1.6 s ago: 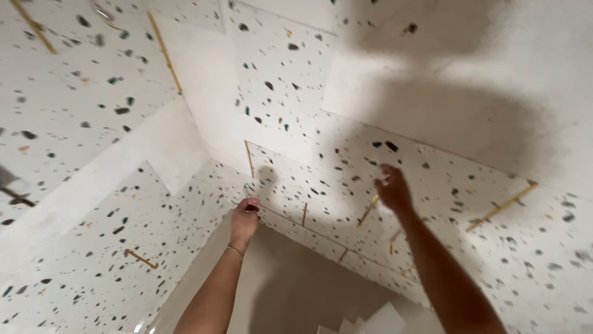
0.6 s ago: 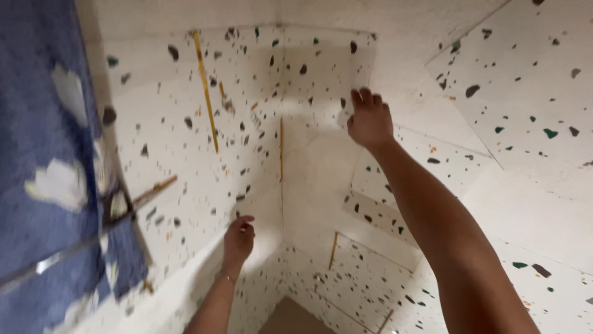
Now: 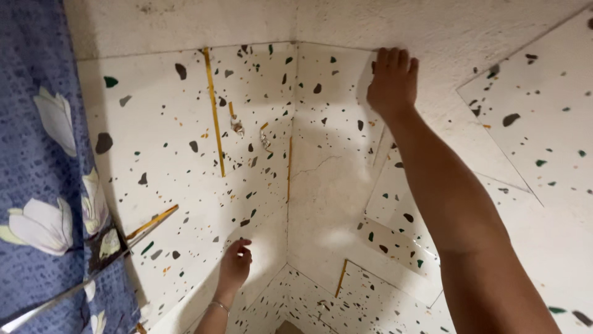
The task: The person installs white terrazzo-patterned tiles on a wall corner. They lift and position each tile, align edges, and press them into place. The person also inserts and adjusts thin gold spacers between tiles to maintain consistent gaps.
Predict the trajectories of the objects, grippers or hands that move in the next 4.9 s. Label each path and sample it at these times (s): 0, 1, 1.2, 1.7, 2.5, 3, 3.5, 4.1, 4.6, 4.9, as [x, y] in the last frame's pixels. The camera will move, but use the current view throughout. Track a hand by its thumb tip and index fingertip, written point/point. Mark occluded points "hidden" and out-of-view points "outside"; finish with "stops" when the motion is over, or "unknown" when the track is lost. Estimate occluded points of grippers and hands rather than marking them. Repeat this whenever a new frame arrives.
white terrazzo-patterned tile: [335, 88] [323, 103] [310, 103] [342, 115] [371, 148] [455, 172] [409, 179] [337, 211] [324, 263] [325, 280]
left hand: [246, 254]/[250, 245] [256, 246]/[260, 236] [265, 242]/[269, 232] [263, 217]/[267, 212] [289, 145]/[303, 107] [281, 136]/[288, 104] [307, 178]/[308, 168] [268, 256]/[265, 240] [280, 271]/[272, 248] [278, 272]/[275, 267]
right hand: [376, 80]/[385, 51] [351, 95]/[356, 95] [334, 110]/[337, 108] [388, 87]/[400, 92] [443, 124]/[446, 127] [533, 107]/[535, 104] [501, 164]/[502, 161] [379, 234]/[375, 235] [363, 251]/[360, 253] [361, 261]/[360, 261]

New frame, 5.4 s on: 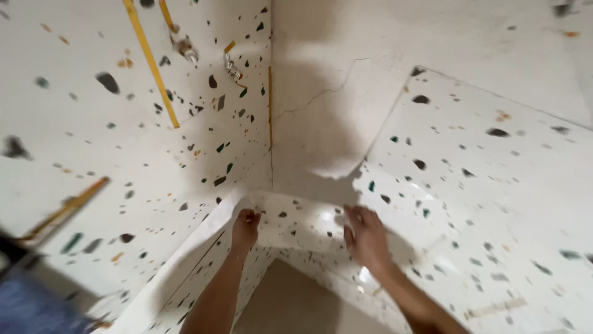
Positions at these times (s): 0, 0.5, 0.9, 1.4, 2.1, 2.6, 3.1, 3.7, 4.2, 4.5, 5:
white terrazzo-patterned tile: [299, 224] [309, 211] [312, 199] [295, 213] [297, 210] [289, 210] [286, 209] [284, 211] [290, 209] stops
thin gold spacer strip: [332, 233] [332, 233] [332, 233] [332, 233] [332, 233] [332, 233] [318, 251] [329, 215] stops
left hand: [259, 215]/[254, 215] [261, 209]/[260, 211] [266, 202]/[265, 201] [253, 205]/[251, 203] [258, 203]/[255, 200] [251, 213]/[246, 212] [248, 214]/[243, 213] [244, 218]/[238, 216] [261, 216]/[248, 214] [258, 219]/[247, 213] [256, 204]/[251, 199]
right hand: [349, 228]/[346, 206] [361, 229]/[375, 207] [349, 218]/[355, 207] [341, 219]/[340, 209] [336, 225]/[338, 215] [354, 212]/[355, 196] [354, 211]/[354, 208] [354, 216]/[352, 200] [328, 211]/[333, 208] [326, 208]/[330, 208] [328, 213]/[331, 214]

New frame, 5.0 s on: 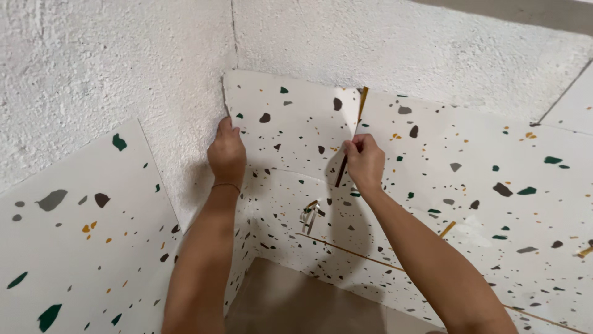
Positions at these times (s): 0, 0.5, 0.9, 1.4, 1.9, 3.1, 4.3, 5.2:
left hand: [236, 127]/[229, 118] [246, 132]/[234, 114] [245, 126]/[235, 116] [256, 129]/[232, 111] [256, 128]/[234, 109] [262, 130]/[244, 113] [255, 136]/[238, 115] [294, 139]/[293, 121]

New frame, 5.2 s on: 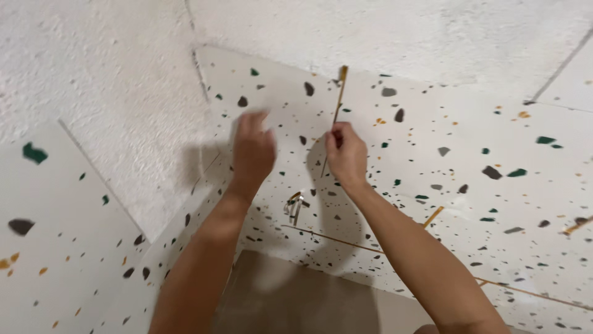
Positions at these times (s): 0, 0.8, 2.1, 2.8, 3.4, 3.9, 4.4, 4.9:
white terrazzo-patterned tile: [273, 111] [254, 98] [259, 99] [268, 89] [274, 103] stops
thin gold spacer strip: [335, 118] [327, 118] [322, 111] [331, 106] [330, 123] [292, 190] [322, 194] [363, 151]
left hand: [268, 128]/[266, 108] [294, 94]/[296, 82] [318, 72]/[318, 69] [341, 50]/[339, 49] [322, 107]/[335, 101] [263, 239]/[266, 239] [313, 199]/[314, 200] [355, 144]/[354, 145]
right hand: [329, 132]/[334, 129] [352, 80]/[350, 71] [351, 75]/[354, 40] [354, 61]/[357, 51] [353, 60]/[356, 59] [344, 62]/[346, 61] [340, 118]/[336, 119] [366, 153]/[362, 148]

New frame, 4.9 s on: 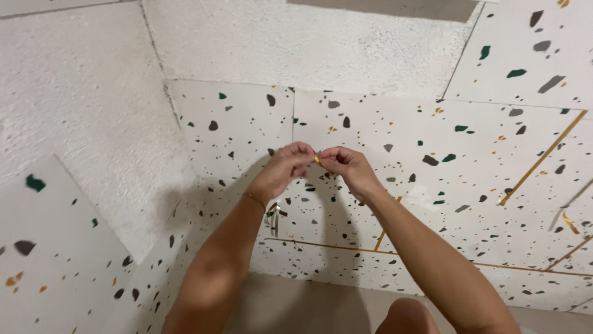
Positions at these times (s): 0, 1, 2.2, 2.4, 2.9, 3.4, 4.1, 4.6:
white terrazzo-patterned tile: [239, 135] [232, 119] [235, 163] [241, 187] [237, 170] [234, 163] [236, 158] [237, 157]
thin gold spacer strip: [317, 159] [337, 142] stops
left hand: [311, 155]/[311, 156] [272, 91]/[273, 75] [279, 168]/[283, 171] [320, 176]/[318, 183] [264, 108]/[265, 111] [267, 105]/[268, 107] [270, 100]/[272, 100] [273, 98]/[272, 99]
right hand: [325, 162]/[320, 158] [358, 147]/[363, 136] [315, 99]/[313, 81] [318, 100]/[314, 83] [305, 176]/[302, 181] [281, 203]/[276, 203] [284, 201]/[282, 201] [284, 200]/[281, 200]

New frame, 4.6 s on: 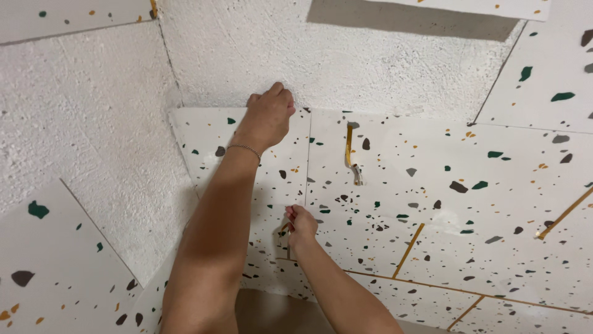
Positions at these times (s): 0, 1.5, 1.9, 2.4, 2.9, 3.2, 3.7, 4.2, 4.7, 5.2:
white terrazzo-patterned tile: [254, 162] [251, 155] [254, 150] [246, 152] [247, 147] [247, 147] [245, 149] [245, 148] [256, 147] [253, 143]
left hand: [291, 109]/[290, 109] [294, 104]/[292, 107] [301, 106]/[299, 106] [288, 124]/[295, 102] [231, 186]/[229, 193] [228, 192]/[233, 194] [229, 192]/[230, 198] [253, 194]/[216, 192] [250, 190]/[213, 182] [234, 159]/[211, 137]
right hand: [296, 206]/[293, 206] [305, 203]/[307, 225] [280, 218]/[281, 206] [309, 155]/[306, 146] [303, 112]/[302, 99] [299, 114]/[298, 98] [298, 120]/[298, 103] [299, 118]/[300, 102] [308, 118]/[308, 100] [306, 118]/[306, 99]

